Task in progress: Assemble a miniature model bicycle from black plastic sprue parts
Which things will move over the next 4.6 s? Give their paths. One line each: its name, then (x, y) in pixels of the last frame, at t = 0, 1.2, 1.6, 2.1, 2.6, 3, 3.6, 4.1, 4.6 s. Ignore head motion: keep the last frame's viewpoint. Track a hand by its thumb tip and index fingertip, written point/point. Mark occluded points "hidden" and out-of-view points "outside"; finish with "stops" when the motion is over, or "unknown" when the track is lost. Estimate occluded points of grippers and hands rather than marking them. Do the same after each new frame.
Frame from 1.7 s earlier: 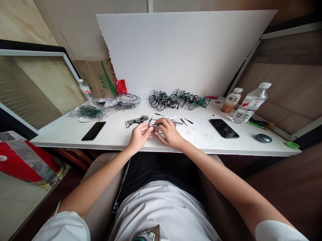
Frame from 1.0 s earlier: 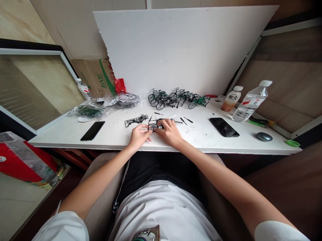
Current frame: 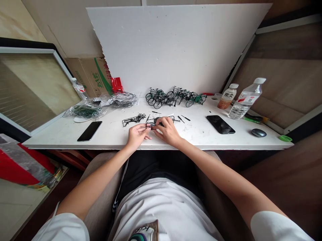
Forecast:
left hand: (153, 128)/(149, 126) (153, 131)/(152, 129) (150, 132)/(151, 128) (151, 132)/(153, 126) (154, 134)/(156, 128) (153, 130)/(149, 122) (152, 130)/(150, 124) (153, 131)/(150, 126) (154, 136)/(150, 131)
right hand: (153, 130)/(153, 128) (156, 127)/(153, 128) (154, 128)/(153, 128) (156, 125)/(155, 125) (156, 124)/(155, 122) (154, 126)/(155, 127) (152, 127)/(150, 125) (151, 128)/(153, 130) (154, 132)/(155, 134)

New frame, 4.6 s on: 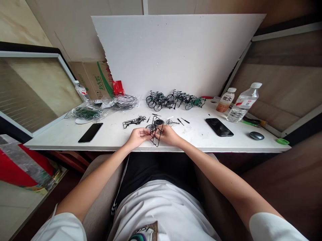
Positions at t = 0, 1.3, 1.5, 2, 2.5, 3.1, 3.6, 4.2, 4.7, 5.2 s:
black plastic sprue frame with bicycle wheel: (156, 131) (150, 128) (150, 128) (151, 127) (154, 129) (153, 131) (155, 134) (151, 125) (149, 120) (146, 122)
left hand: (154, 137)/(150, 133) (152, 138)/(149, 135) (153, 139)/(150, 136) (153, 138)/(148, 135) (154, 140)/(148, 136) (154, 138)/(149, 135) (154, 138)/(150, 136) (151, 133)/(147, 131) stops
right hand: (154, 134)/(155, 136) (150, 136)/(149, 137) (154, 132)/(152, 136) (155, 135)/(153, 135) (156, 137)/(156, 137) (152, 136)/(153, 137) (153, 138)/(151, 138) (157, 127)/(160, 129) (163, 121)/(159, 127) (153, 129)/(157, 135)

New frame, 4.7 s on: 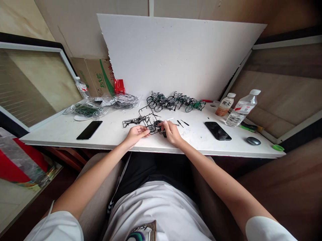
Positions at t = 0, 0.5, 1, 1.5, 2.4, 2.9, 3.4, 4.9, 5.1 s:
right hand: (164, 121)/(159, 127) (153, 130)/(157, 135) (154, 128)/(158, 136) (154, 127)/(157, 135) (153, 129)/(157, 136) (153, 129)/(155, 136) (153, 128)/(156, 137) (151, 131)/(156, 138) (151, 131)/(157, 138)

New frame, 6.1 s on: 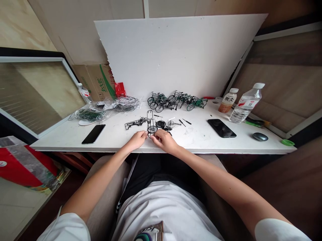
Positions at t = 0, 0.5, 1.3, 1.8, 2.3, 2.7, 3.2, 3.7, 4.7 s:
black plastic sprue frame with bicycle wheel: (151, 124) (154, 123) (154, 123) (154, 125) (153, 123) (154, 123) (156, 128) stops
left hand: (147, 132)/(146, 138) (149, 133)/(150, 129) (146, 136)/(153, 133) (148, 137)/(153, 135) (147, 132)/(148, 132) (148, 132)/(148, 133) (148, 134)/(149, 135) stops
right hand: (152, 137)/(157, 141) (154, 131)/(159, 138) (156, 129)/(159, 137) (155, 129)/(160, 137) (154, 131)/(158, 138) (155, 132)/(156, 138) (153, 139)/(154, 142) (153, 138)/(154, 141) (156, 141)/(157, 143)

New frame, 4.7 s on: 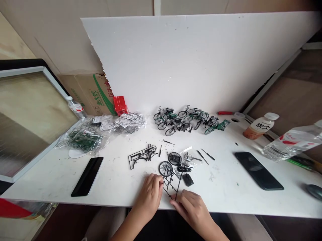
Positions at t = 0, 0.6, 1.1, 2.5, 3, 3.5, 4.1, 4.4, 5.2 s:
black plastic sprue frame with bicycle wheel: (173, 175) (169, 174) (169, 176) (176, 168) (176, 168) (175, 171) (171, 166) (165, 169) (165, 167)
left hand: (161, 186)/(164, 186) (162, 189)/(163, 189) (159, 186)/(159, 187) (169, 188)/(167, 171) (170, 188)/(169, 174) (171, 189)/(171, 175) (169, 189)/(167, 174) (166, 188)/(165, 178) (170, 191)/(167, 178)
right hand: (174, 201)/(175, 204) (176, 198)/(174, 197) (169, 205)/(171, 207) (170, 186)/(167, 182) (170, 181)/(170, 184) (169, 182)/(170, 185) (168, 185)/(167, 184) (166, 189)/(164, 183) (167, 186)/(167, 186)

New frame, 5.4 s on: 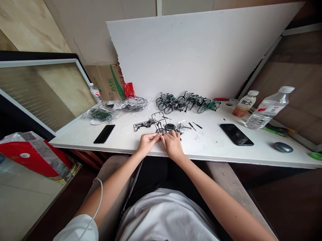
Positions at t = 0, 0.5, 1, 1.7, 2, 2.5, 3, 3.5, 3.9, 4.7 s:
right hand: (161, 137)/(162, 141) (160, 138)/(162, 139) (161, 137)/(161, 137) (161, 137)/(162, 139) (160, 137)/(161, 138) (164, 136)/(159, 135) (163, 138)/(160, 134) (160, 138)/(162, 138) (162, 136)/(163, 139) (161, 136)/(164, 142)

